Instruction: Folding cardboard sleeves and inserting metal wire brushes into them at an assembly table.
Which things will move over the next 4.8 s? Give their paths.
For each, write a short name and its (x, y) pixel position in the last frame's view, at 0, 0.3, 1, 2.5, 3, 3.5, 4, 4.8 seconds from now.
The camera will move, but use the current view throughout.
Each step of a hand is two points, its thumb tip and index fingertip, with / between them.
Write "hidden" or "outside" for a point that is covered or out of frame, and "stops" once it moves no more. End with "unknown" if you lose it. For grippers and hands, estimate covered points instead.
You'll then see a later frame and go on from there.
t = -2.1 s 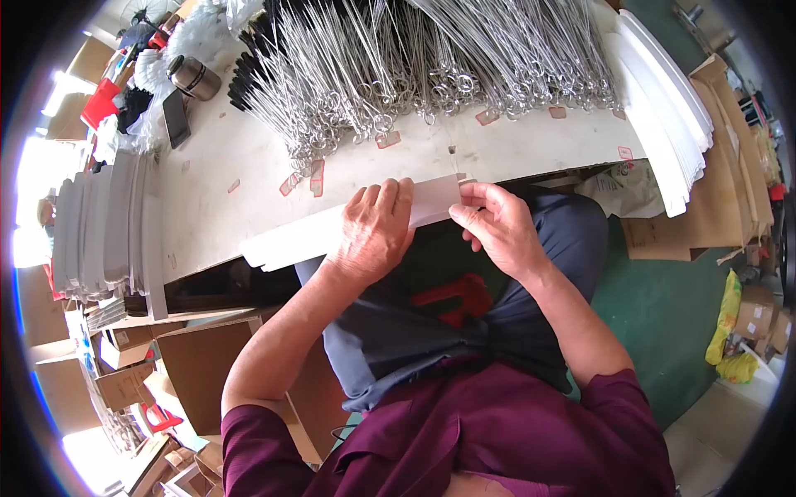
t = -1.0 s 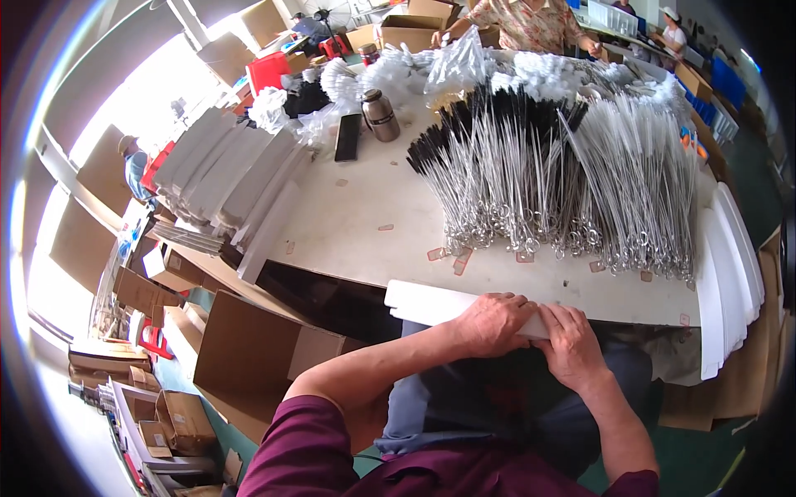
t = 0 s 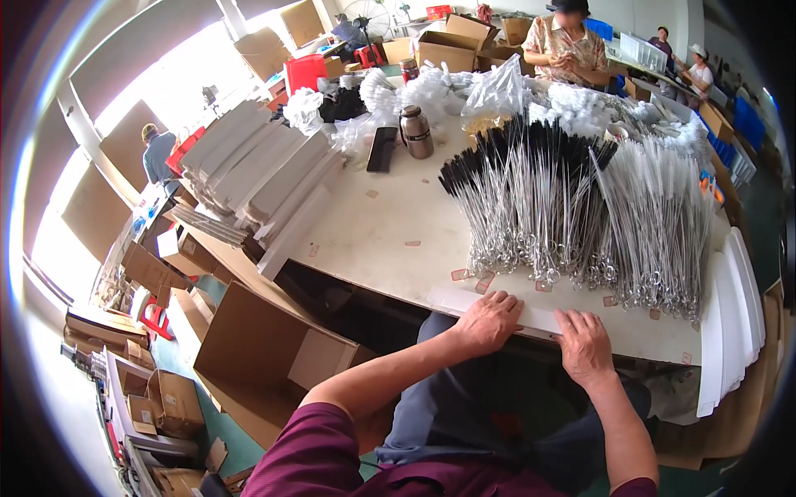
white cardboard sleeve: (500, 312) (502, 311) (513, 315) (483, 390) (488, 396) (467, 399) (452, 402) (496, 402)
left hand: (515, 328)/(521, 303) (518, 333)/(519, 300) (475, 327)/(467, 281) (507, 394)/(519, 352) (513, 404)/(522, 370) (498, 392)/(507, 365) (488, 394)/(496, 352) (506, 407)/(511, 381)
right hand: (560, 337)/(561, 311) (557, 340)/(562, 310) (569, 347)/(586, 309) (524, 382)/(515, 384) (515, 396)/(528, 375) (508, 383)/(510, 370) (503, 377)/(499, 383) (525, 381)/(522, 391)

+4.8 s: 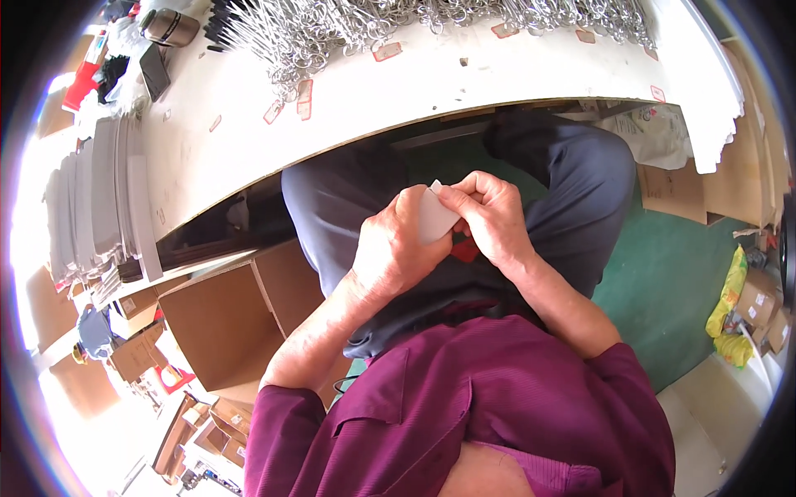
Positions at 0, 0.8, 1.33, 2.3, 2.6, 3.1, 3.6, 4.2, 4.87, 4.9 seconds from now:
white cardboard sleeve: (420, 230) (422, 231) (426, 233) (422, 234) (421, 237) (386, 235) (336, 130) (334, 116) stops
left hand: (440, 227)/(424, 193) (440, 231)/(425, 189) (440, 237)/(424, 194) (442, 236)/(419, 197) (441, 237)/(421, 197) (436, 226)/(412, 177) (347, 148)/(330, 101) (330, 119)/(315, 93) (285, 60)/(285, 59) (279, 60)/(280, 59)
right hand: (441, 186)/(446, 200) (453, 196)/(443, 202) (449, 203)/(448, 209) (428, 234)/(430, 186) (433, 239)/(431, 193) (448, 193)/(438, 163) (457, 107)/(464, 77) (442, 97)/(445, 70) (452, 95)/(458, 74) (455, 94)/(458, 76)

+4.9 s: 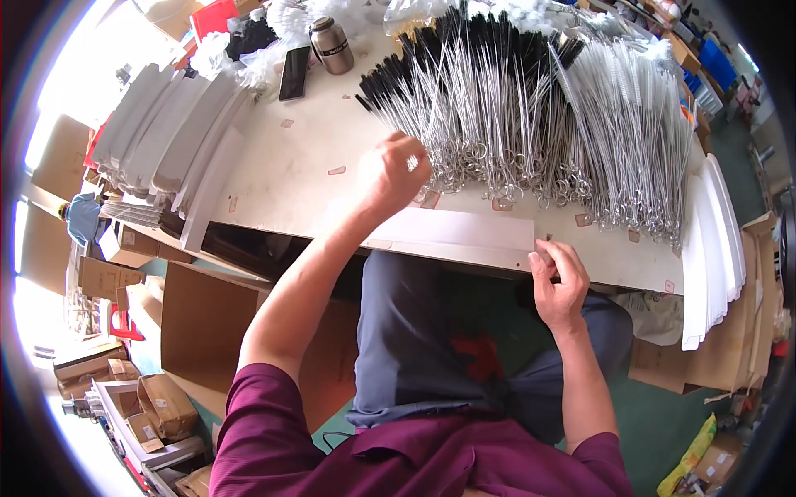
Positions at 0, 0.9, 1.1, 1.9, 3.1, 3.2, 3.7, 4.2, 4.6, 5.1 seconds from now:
bunch of black-bristled wire brushes: hidden (343, 36) (336, 32) (650, 203) (643, 182) (626, 150) (616, 140) (589, 140) (540, 213) (515, 253)
bunch of white-bristled wire brushes: hidden hidden hidden hidden hidden (632, 131) (661, 91) (628, 222) (545, 256) (523, 273)
left hand: (422, 158)/(421, 157) (259, 29)/(281, 28) (254, 71)/(274, 71) (535, 311)/(549, 303) (624, 173)/(618, 167) (631, 154)/(626, 151) outside (634, 40)/(629, 80) (529, 114)/(519, 126) (480, 149)/(472, 157)
right hand: (533, 256)/(541, 244) (432, 135)/(439, 102) (425, 151)/(428, 122) (651, 207)/(615, 199) (632, 192)/(611, 191) (621, 152)/(599, 150) (610, 137)/(589, 134) (596, 164)/(558, 165) (553, 247)/(515, 259) (533, 285)/(499, 298)

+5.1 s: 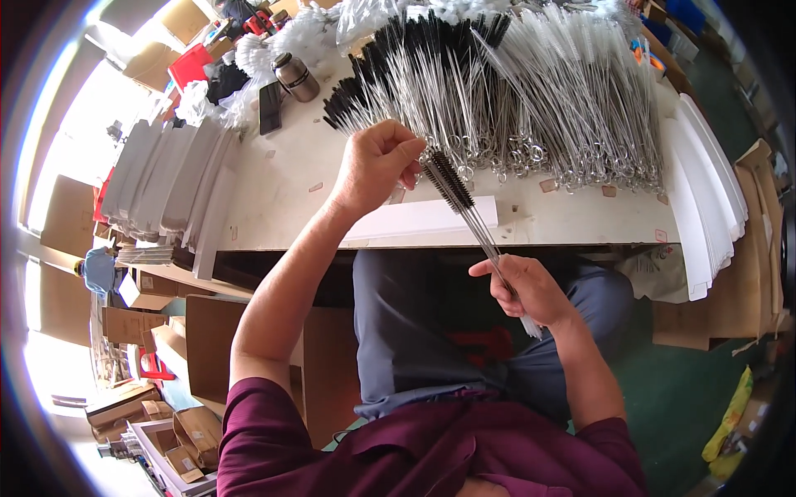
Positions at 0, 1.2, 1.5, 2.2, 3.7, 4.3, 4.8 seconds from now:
white cardboard sleeve: (410, 217) (410, 217) (406, 216) (287, 203) (361, 269) (373, 328) (389, 330)
bunch of black-bristled wire brushes: (479, 230) (482, 242) (531, 245) (473, 266) hidden hidden hidden
bunch of white-bristled wire brushes: (488, 246) (487, 247) (533, 250) (478, 271) hidden (468, 318) (466, 304)
left hand: (421, 142)/(417, 150) (454, 260)/(442, 245) (416, 235)/(396, 186) (288, 187)/(306, 182) (372, 260)/(402, 258) (425, 331)/(427, 302) (429, 328)/(428, 302)
right hand: (501, 256)/(475, 276) (498, 267)/(486, 261) (535, 265)/(523, 262) (493, 294)/(482, 293) (439, 321)/(443, 285) (447, 344)/(445, 292) (477, 277)/(477, 277)

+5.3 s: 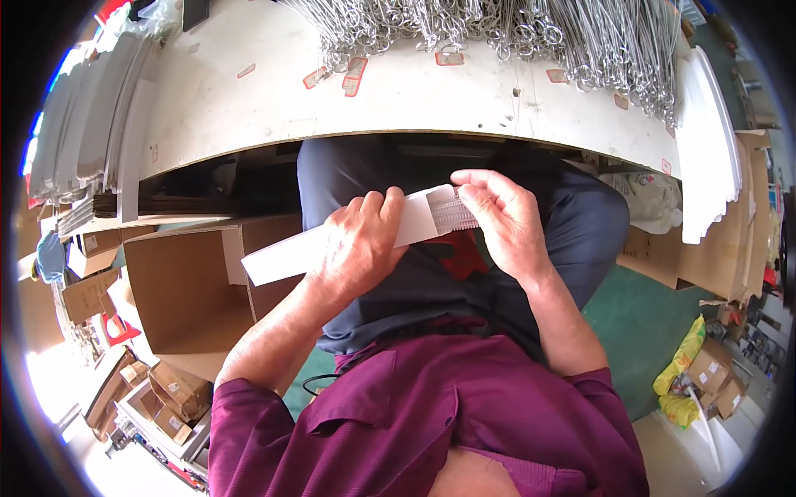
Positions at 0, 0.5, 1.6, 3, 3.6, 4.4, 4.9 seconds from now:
white cardboard sleeve: (348, 239) (345, 238) (350, 259) (380, 262) (382, 260) (402, 239) (376, 243)
left hand: (400, 231)/(396, 197) (398, 233)/(391, 194) (430, 234)/(412, 198) (440, 245)/(423, 200) (441, 248)/(428, 207) (428, 237)/(415, 198) (379, 255)/(373, 238)
right hand: (465, 188)/(453, 184) (454, 181)/(437, 174) (440, 226)/(419, 211) (437, 216)/(439, 220) (444, 207)/(447, 221) (423, 234)/(427, 200) (464, 175)/(458, 149)

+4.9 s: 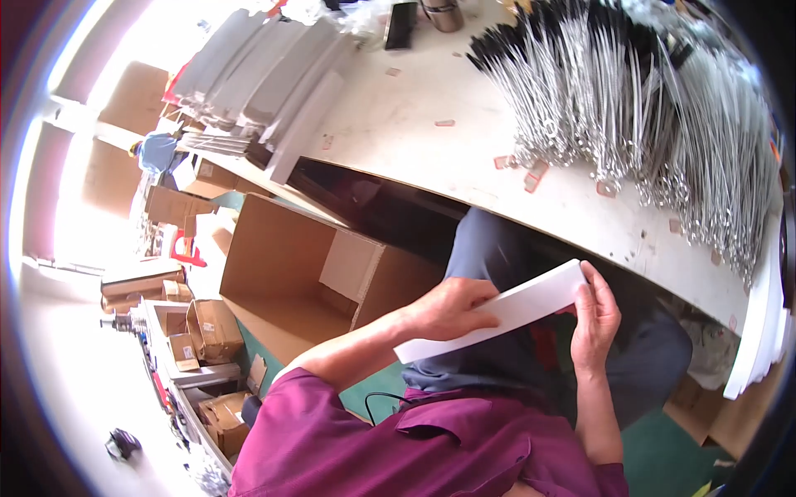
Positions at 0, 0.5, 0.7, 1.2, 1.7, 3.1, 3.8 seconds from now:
white cardboard sleeve: (495, 312) (315, 128) (307, 126) (306, 123) (316, 116) stops
white cardboard sleeve: hidden hidden hidden hidden hidden (775, 308) (554, 233)
left hand: (495, 323)/(494, 307) (332, 132)/(324, 127) (320, 129)/(312, 117) (289, 169)/(259, 184) (296, 168)/(291, 175) (493, 244)/(502, 222) (584, 279)/(616, 233)
right hand: (584, 285)/(585, 262) (600, 235)/(600, 230) (600, 234)/(599, 229) (599, 234)/(599, 231) (595, 239)/(596, 237) (753, 352)/(769, 353) (602, 289)/(619, 249)

